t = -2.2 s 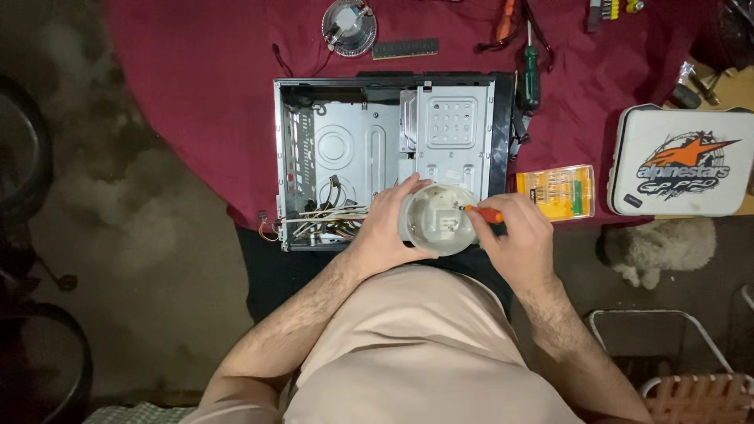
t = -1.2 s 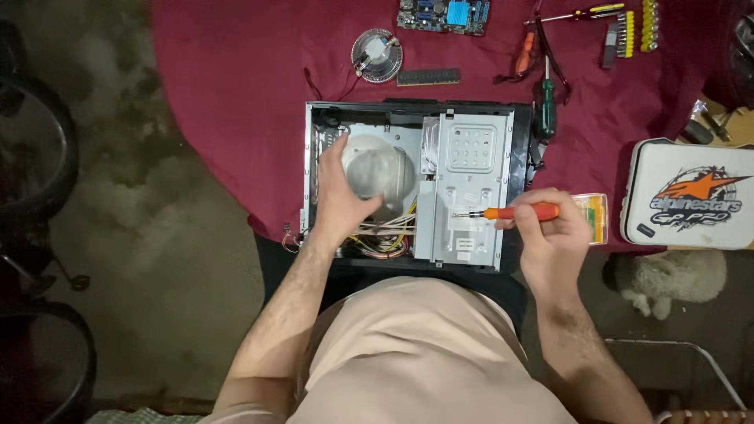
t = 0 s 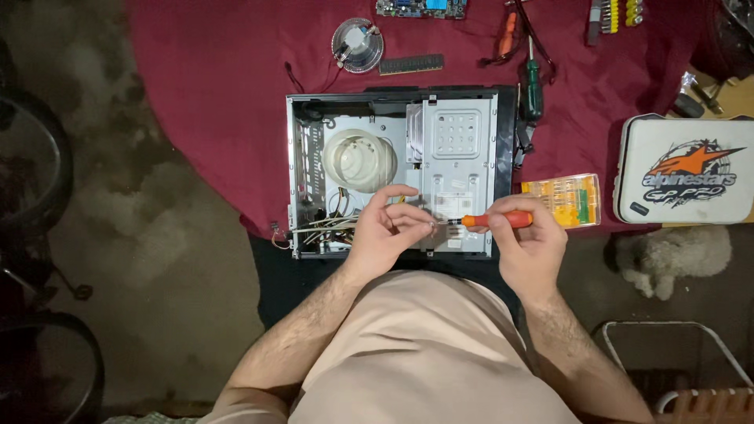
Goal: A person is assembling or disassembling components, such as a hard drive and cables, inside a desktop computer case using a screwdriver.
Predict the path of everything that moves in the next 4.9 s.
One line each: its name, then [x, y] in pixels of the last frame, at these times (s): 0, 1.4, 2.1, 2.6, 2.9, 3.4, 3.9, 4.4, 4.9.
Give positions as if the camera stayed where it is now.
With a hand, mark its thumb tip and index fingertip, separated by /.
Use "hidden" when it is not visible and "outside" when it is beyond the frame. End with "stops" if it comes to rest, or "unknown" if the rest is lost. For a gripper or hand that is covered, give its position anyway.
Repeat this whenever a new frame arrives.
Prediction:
orange precision screwdriver: [489, 220] [478, 231] [471, 235] [462, 253] [453, 259] [448, 262] [447, 261] [441, 264] [432, 263]
left hand: [429, 230]/[417, 194] [424, 222]/[426, 215] [432, 232]/[429, 215] [426, 258]/[428, 212] [426, 259]/[428, 210] [428, 258]/[430, 213] [429, 257]/[431, 223] [432, 257]/[436, 240] [429, 253]/[433, 248]
right hand: [495, 213]/[499, 210] [473, 230]/[485, 226] [462, 236]/[470, 230] [456, 256]/[457, 249] [449, 263]/[447, 258] [443, 264]/[442, 262] [443, 264]/[442, 261] [437, 268]/[431, 253] [434, 273]/[429, 263]

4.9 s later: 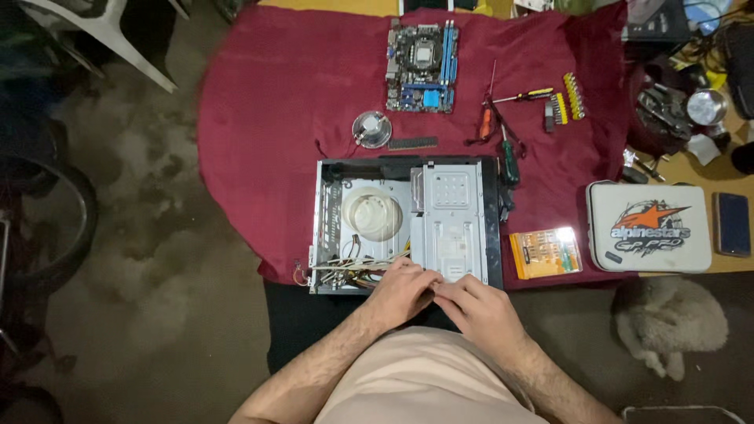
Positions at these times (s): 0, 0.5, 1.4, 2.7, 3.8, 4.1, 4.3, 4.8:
left hand: [434, 291]/[438, 284] [436, 294]/[438, 278] [438, 294]/[439, 284] [419, 273]/[416, 250] stops
right hand: [440, 299]/[436, 288] [446, 296]/[443, 289] [449, 295]/[447, 290] [449, 290]/[450, 288] [452, 291]/[453, 292] [447, 294]/[448, 294] stops

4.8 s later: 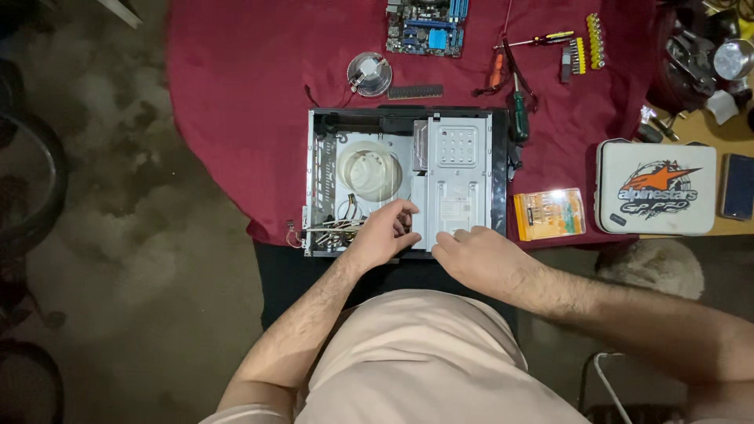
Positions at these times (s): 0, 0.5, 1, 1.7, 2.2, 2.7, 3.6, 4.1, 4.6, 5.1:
clear plastic cup: [370, 171] [370, 171] [370, 171] [370, 171] [370, 171] [370, 171] [370, 171] [368, 170] [407, 186] [549, 183]
orange precision screwdriver: hidden hidden hidden hidden hidden [528, 198] [509, 203] [510, 214] stops
left hand: [417, 237]/[415, 212] [417, 239]/[414, 212] [418, 238]/[415, 212] [417, 237]/[415, 212] [416, 239]/[413, 214] [386, 221]/[380, 206] [382, 242]/[376, 224] [355, 202]/[365, 189] [383, 218]/[389, 211] [491, 231]/[498, 216]
right hand: [451, 253]/[449, 253] [450, 258]/[450, 262] [448, 258]/[451, 263] [446, 260]/[450, 264] [445, 263]/[446, 267] [534, 203]/[533, 213] [506, 209]/[519, 203] [418, 236]/[417, 226] [413, 221]/[406, 211] [525, 212]/[528, 212]

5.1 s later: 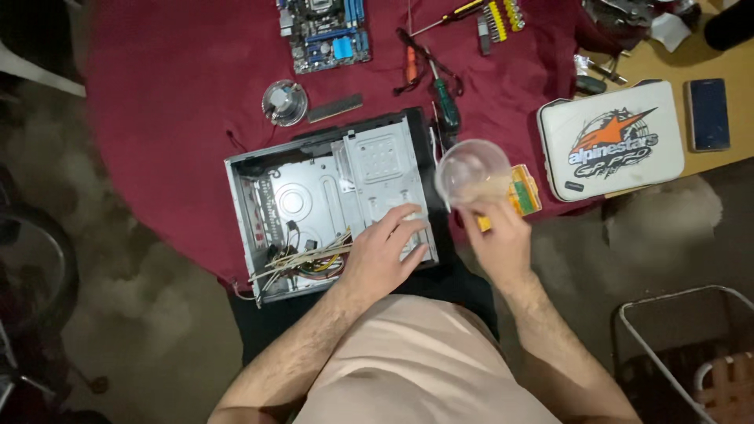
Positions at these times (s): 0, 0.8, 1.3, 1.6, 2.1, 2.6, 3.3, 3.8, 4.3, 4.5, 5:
clear plastic cup: [474, 175] [482, 141] stops
bundle of white cables: [306, 258] [306, 258] [308, 248] [298, 254] [259, 242] [279, 275] [304, 290] [310, 294] [289, 283] stops
multicolored power cable bundle: [323, 267] [323, 267] [323, 267] [323, 267] [323, 267] [305, 265] [289, 242] [291, 182] [314, 211] [312, 214] [303, 215]
left hand: [423, 242]/[424, 227] [317, 263]/[311, 242] [314, 256]/[315, 253] [308, 264]/[312, 256] [263, 238]/[260, 240] [283, 292]/[286, 286] [322, 307]/[312, 311] [318, 314]/[303, 304] [300, 221]/[298, 211] [290, 218]/[291, 205] [312, 243]/[301, 220]
right hand: [462, 209]/[464, 208] [418, 211]/[418, 201] [362, 230]/[353, 226] [326, 226]/[320, 226] [311, 246]/[305, 240] [299, 241]/[304, 254] [299, 263]/[309, 252] [303, 200]/[302, 200] [323, 232]/[321, 224] [322, 242]/[329, 236] [300, 231]/[318, 236]

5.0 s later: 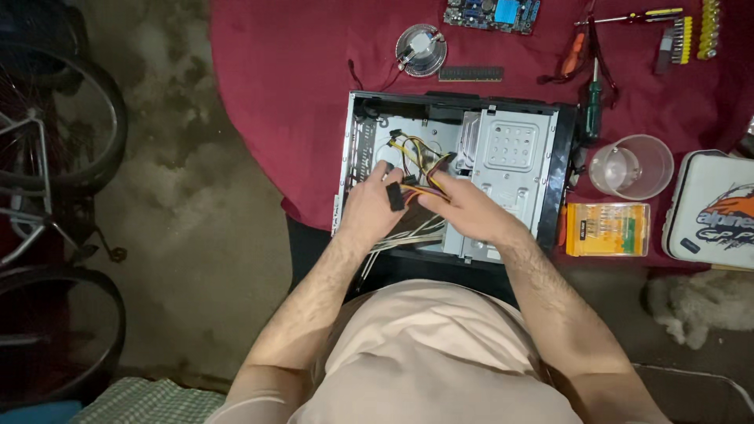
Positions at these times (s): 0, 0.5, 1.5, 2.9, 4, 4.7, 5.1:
bundle of white cables: [396, 240] [396, 240] [428, 233] [437, 243] [361, 239] stops
multicolored power cable bundle: [422, 179] [473, 152] [514, 130] [496, 153] [440, 257] [450, 259] [510, 152]
left hand: [405, 207]/[403, 180] [402, 166]/[397, 180] [422, 244]/[417, 206] [443, 263]/[429, 224] [450, 217]/[446, 199] [447, 221]/[438, 206] [452, 211]/[449, 176]
right hand: [417, 195]/[430, 205] [449, 157]/[444, 161] [506, 134]/[503, 150] [475, 158]/[489, 161] [425, 300]/[425, 281] [430, 287]/[422, 267] [506, 146]/[496, 143]

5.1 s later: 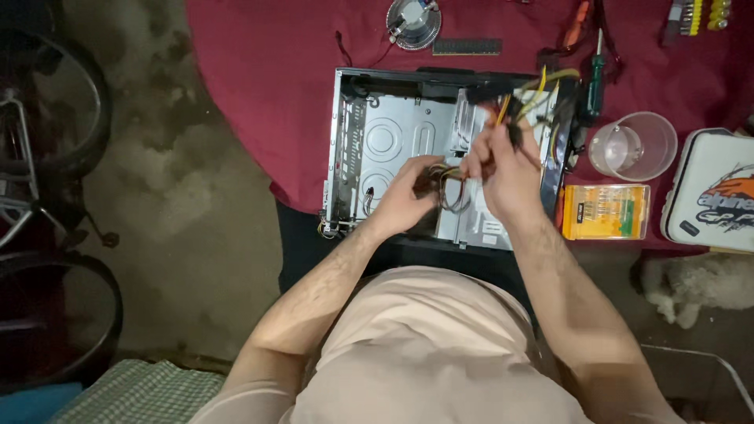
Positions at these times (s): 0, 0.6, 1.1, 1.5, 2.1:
multicolored power cable bundle: [501, 132] [472, 101] [480, 95] [531, 149] [500, 228]
left hand: [443, 193]/[441, 156] [441, 153]/[443, 142] [447, 160]/[438, 143] [439, 222]/[428, 187] [488, 292]/[517, 258]
right hand: [500, 125]/[490, 121] [426, 140]/[442, 102] [464, 109]/[466, 108] [518, 144]/[501, 152] [536, 282]/[508, 252]

